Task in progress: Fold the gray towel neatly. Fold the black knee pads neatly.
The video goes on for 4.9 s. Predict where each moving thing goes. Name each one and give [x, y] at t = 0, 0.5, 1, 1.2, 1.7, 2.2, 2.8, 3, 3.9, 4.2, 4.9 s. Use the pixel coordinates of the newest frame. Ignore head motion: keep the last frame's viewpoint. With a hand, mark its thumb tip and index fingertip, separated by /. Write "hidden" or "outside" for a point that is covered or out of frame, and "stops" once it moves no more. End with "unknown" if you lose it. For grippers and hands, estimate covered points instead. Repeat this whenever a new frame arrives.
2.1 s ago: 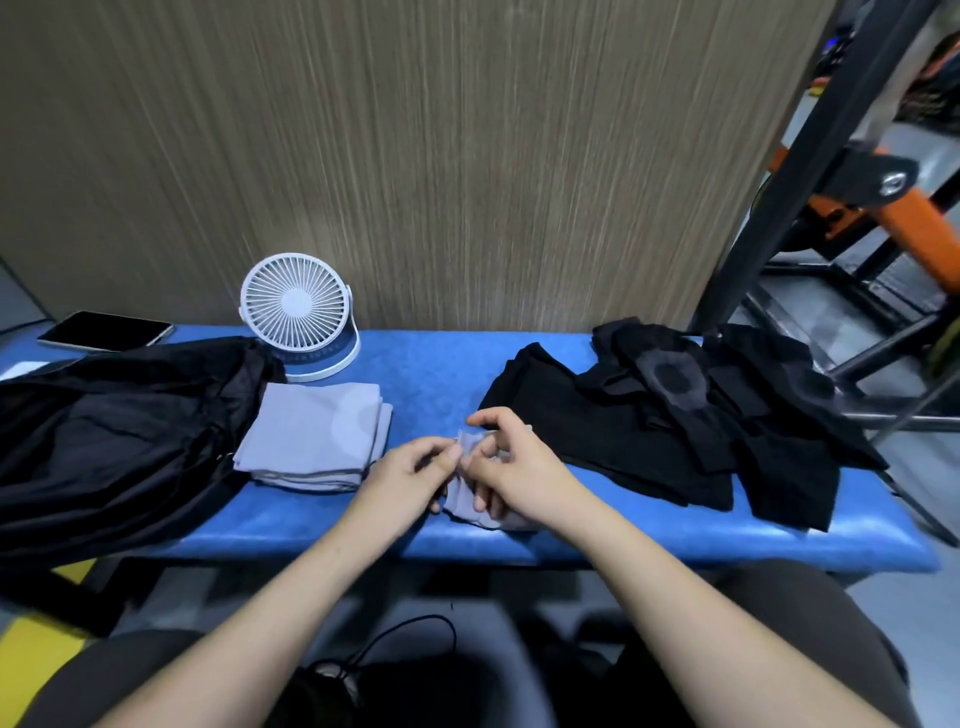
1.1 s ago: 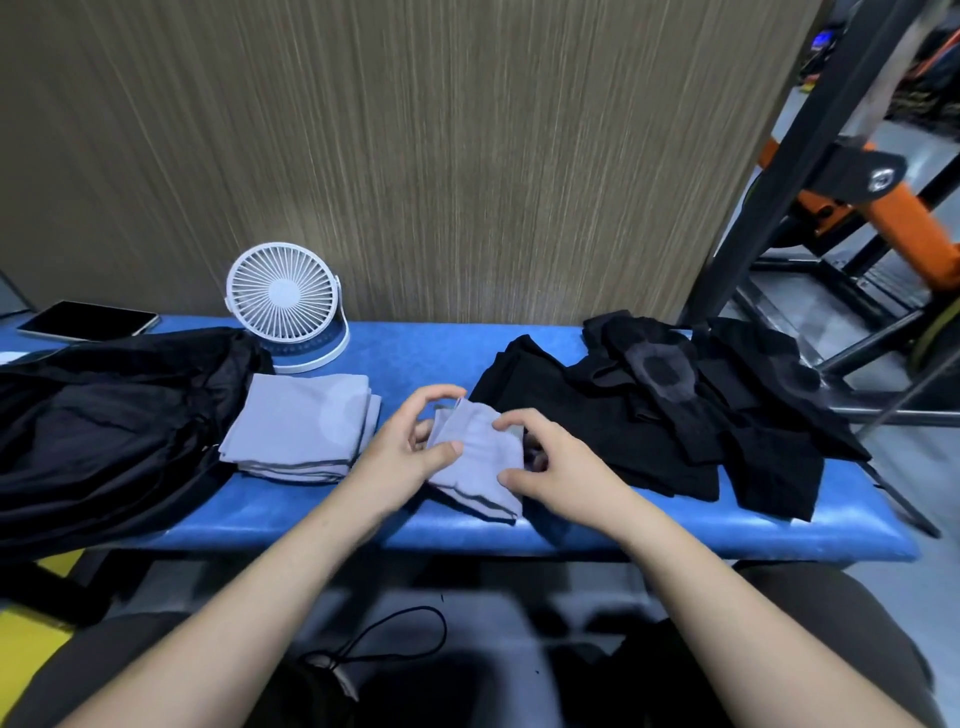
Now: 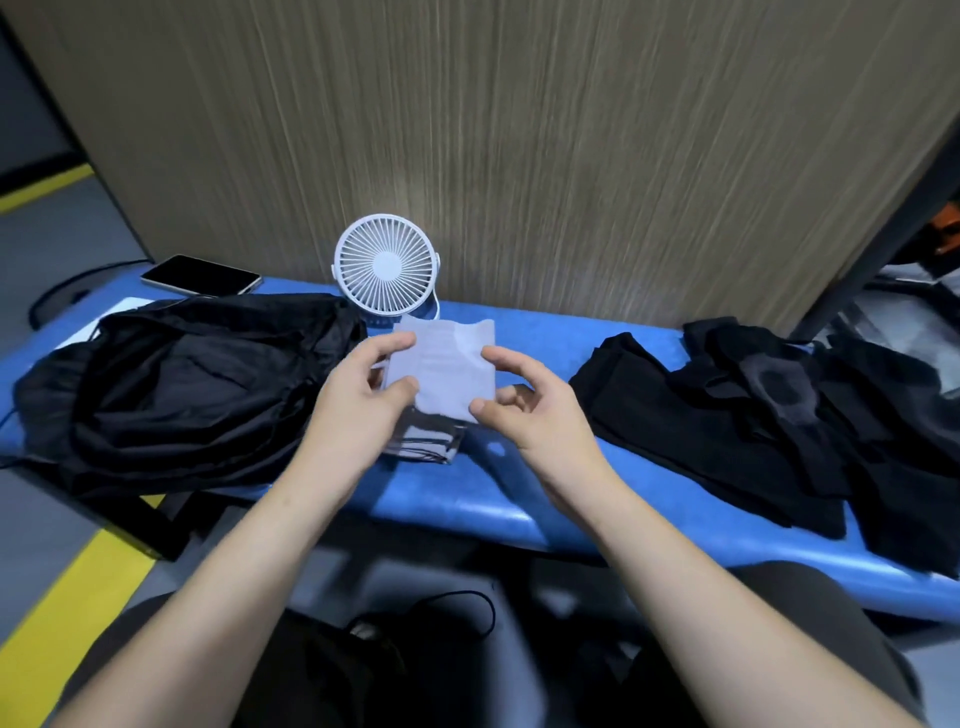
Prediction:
gray folded cloth: [441, 368] [398, 387] [401, 385] [406, 391] [411, 386] [394, 387] stops
black knee pad: [782, 387] [782, 387] [782, 387] [782, 387] [782, 387] [782, 387] [785, 392] [775, 393] [768, 372] [762, 334] [608, 475]
left hand: [409, 381]/[414, 335] [352, 391]/[361, 352] [375, 392]/[380, 342] [397, 408]/[390, 351] [431, 388]/[419, 361] [605, 387]/[605, 361] [767, 393]/[776, 372] [775, 346]/[769, 320] [759, 288]/[753, 287] [730, 237]/[730, 223] [526, 457]/[534, 434]
right hand: [470, 406]/[482, 356] [437, 431]/[436, 388] [423, 428]/[422, 386] [426, 428]/[421, 391] [466, 428]/[457, 386] [617, 431]/[610, 397] [797, 479]/[825, 450] [795, 475]/[820, 449] [881, 444]/[869, 427] [892, 438]/[874, 409] [761, 533]/[719, 516]

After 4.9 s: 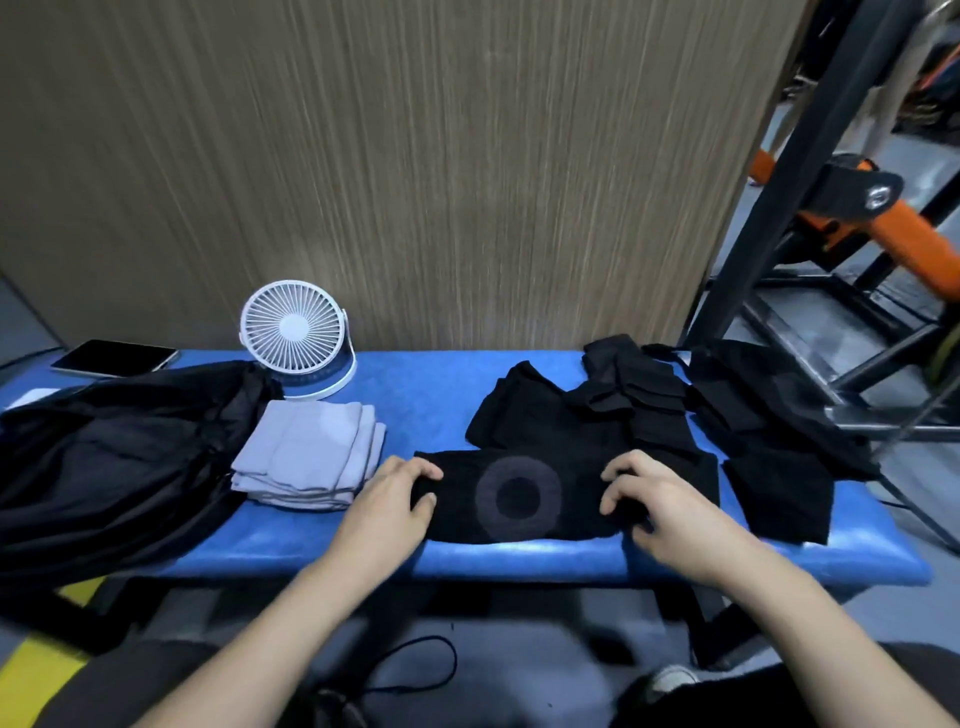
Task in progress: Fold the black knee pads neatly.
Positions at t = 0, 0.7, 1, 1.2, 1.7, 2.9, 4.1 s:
black knee pad: [518, 497] [519, 496] [521, 499] [522, 502] [521, 490] [501, 506] [460, 503]
left hand: [431, 492]/[439, 469] [469, 505]/[462, 448] [457, 491]/[431, 437] [458, 500]/[451, 450] [440, 476]/[442, 450] [435, 501]/[453, 471] [438, 492]/[438, 432]
right hand: [649, 529]/[610, 520] [589, 501]/[592, 451] [593, 506]/[608, 427] [590, 510]/[597, 441] [625, 460]/[624, 421] [541, 465]/[526, 444] [481, 487]/[465, 467]

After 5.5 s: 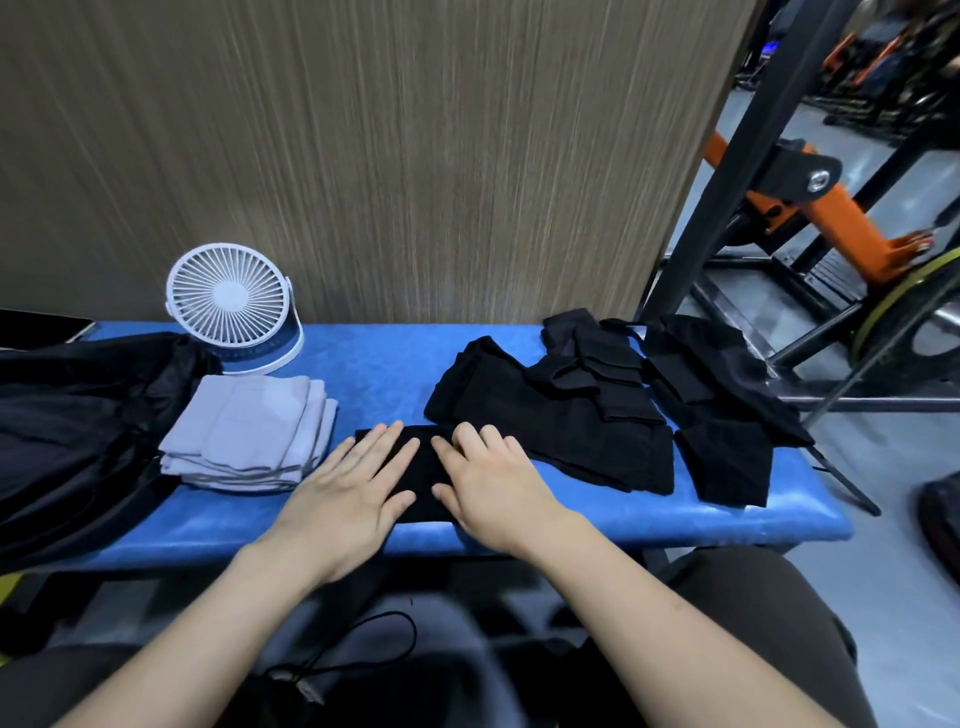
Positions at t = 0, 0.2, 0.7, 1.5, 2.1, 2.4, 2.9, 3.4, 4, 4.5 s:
black knee pad: [420, 473] [411, 472] [412, 473] [455, 479] stops
black knee pad: [555, 423] [555, 423] [555, 423] [555, 423] [624, 423] [625, 423] [645, 435] [593, 459] [609, 442] [612, 456]
left hand: [409, 490]/[417, 427] [384, 489]/[387, 448] [379, 479]/[404, 415] [487, 403]/[495, 380] [489, 399]/[470, 365] [487, 396]/[477, 363] [469, 412]/[483, 363] [413, 435]/[471, 419] [448, 397]/[440, 408] [457, 406]/[447, 390]
right hand: [435, 490]/[445, 442] [419, 487]/[432, 434] [412, 485]/[420, 432] [601, 454]/[595, 438] [633, 454]/[658, 425] [643, 458]/[651, 423] [673, 451]/[669, 438] [674, 470]/[632, 461] [659, 419]/[658, 416] [669, 414]/[669, 384]

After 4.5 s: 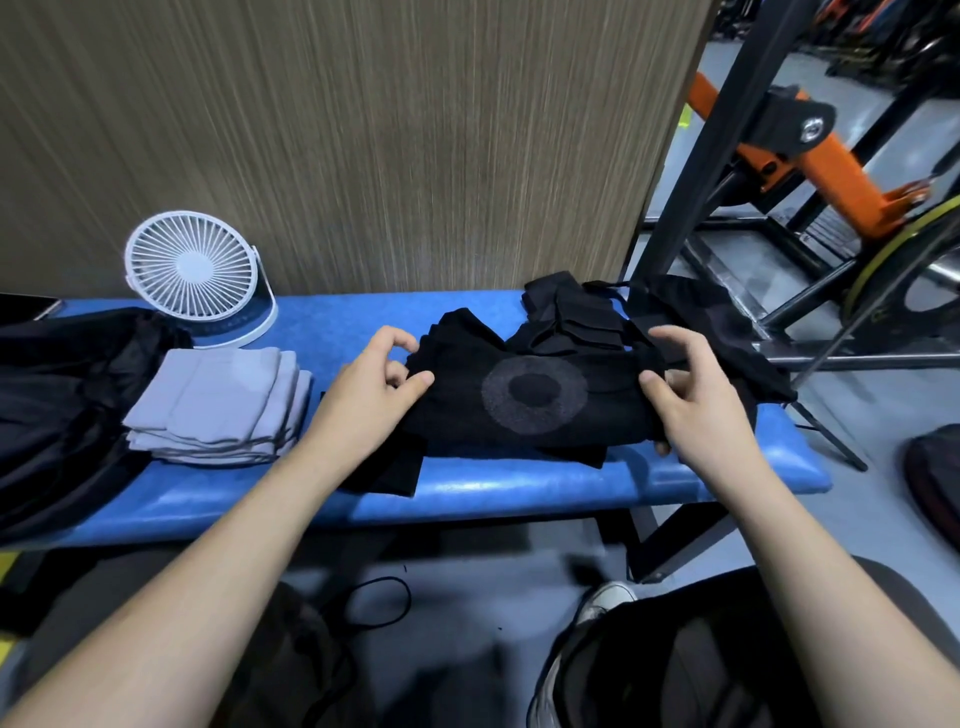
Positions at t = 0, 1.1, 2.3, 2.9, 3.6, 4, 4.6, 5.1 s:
black knee pad: [534, 396] [521, 411] [478, 429] [480, 399] [403, 398] [370, 424] [379, 435] [384, 435]
left hand: [429, 372]/[419, 355] [451, 426]/[457, 379] [452, 427]/[451, 385] [432, 410]/[443, 360] [342, 403]/[365, 360] [324, 423]/[334, 391] [343, 432]/[369, 403] [355, 429]/[372, 405]
right hand: [647, 372]/[645, 341] [568, 382]/[565, 345] [478, 428]/[463, 396] [508, 395]/[516, 351] [442, 398]/[443, 338] [400, 423]/[403, 403] [399, 441]/[391, 407] [404, 445]/[396, 413]

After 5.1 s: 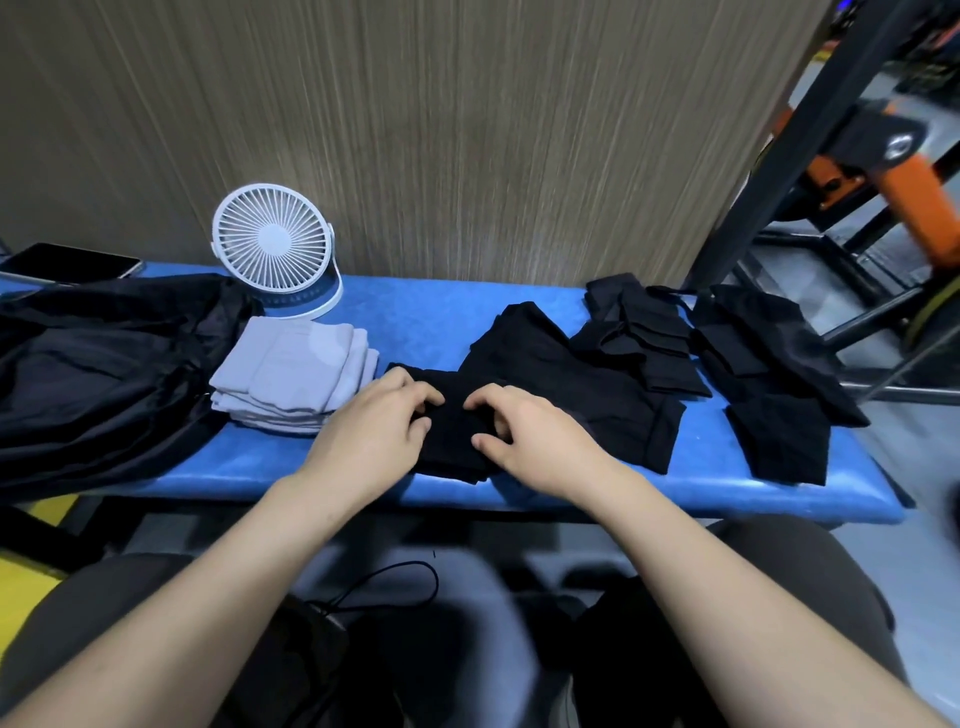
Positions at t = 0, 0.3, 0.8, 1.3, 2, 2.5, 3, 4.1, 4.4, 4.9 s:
black knee pad: [451, 420] [460, 438] stops
black knee pad: [574, 381] [574, 381] [574, 381] [589, 389] [599, 381] [627, 370] [639, 404] [591, 404] [584, 404] [587, 417]
left hand: [426, 411]/[442, 389] [460, 368]/[477, 358] [510, 358]/[497, 323] [508, 342]/[520, 318] [524, 328]/[545, 298] [522, 324]/[540, 301] [564, 395]/[571, 361] [569, 404]/[579, 343] stops
right hand: [473, 432]/[466, 400] [542, 418]/[533, 398] [664, 425]/[671, 402] [646, 432]/[662, 386] [661, 421]/[678, 375] [716, 411]/[711, 364] [730, 399]/[732, 371] [588, 404]/[598, 341] [602, 389]/[586, 371] [580, 411]/[577, 381]

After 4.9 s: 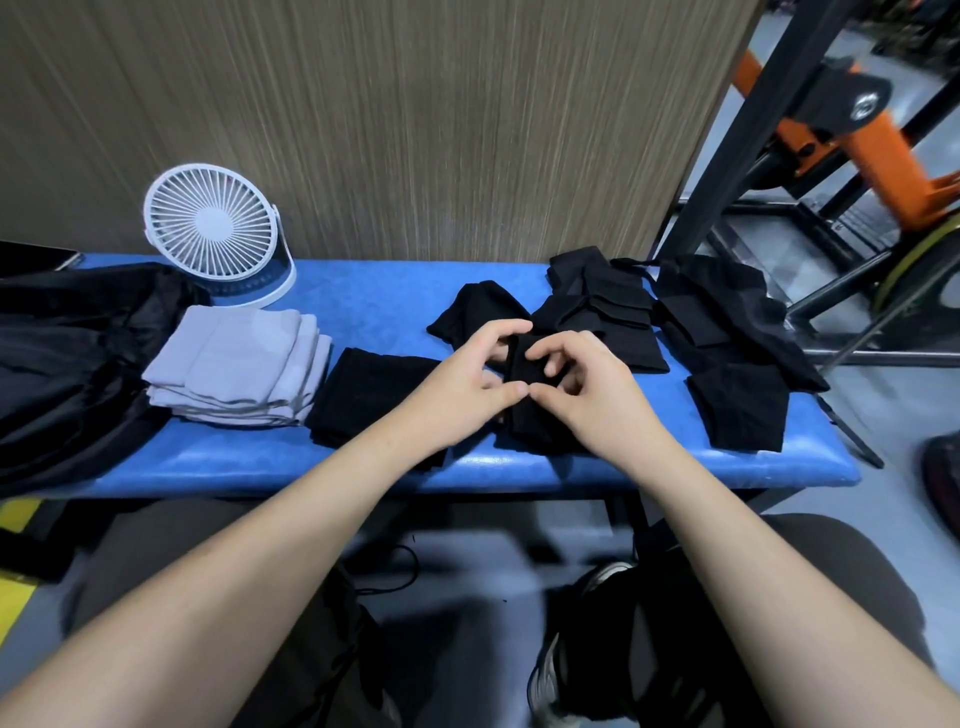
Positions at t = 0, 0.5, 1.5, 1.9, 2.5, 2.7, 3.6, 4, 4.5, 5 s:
black knee pad: [535, 395] [518, 354] [404, 388] [402, 396] [409, 404] [409, 403] [388, 370] [371, 369] [349, 363] [349, 363]
left hand: [525, 382]/[531, 323] [478, 350]/[488, 290] [352, 377]/[374, 354] [353, 399]/[364, 361] [390, 455]/[404, 374] [383, 454]/[401, 373] [377, 410]/[377, 345] [453, 357]/[440, 335] [477, 299]/[481, 283] [472, 320]/[460, 286]
right hand: [533, 389]/[527, 358] [559, 349]/[575, 325] [424, 395]/[419, 370] [418, 405]/[411, 362] [413, 453]/[430, 406] [415, 479]/[426, 405] [402, 425]/[403, 366] [471, 411]/[476, 375] [600, 398]/[607, 378] [585, 402]/[598, 372]

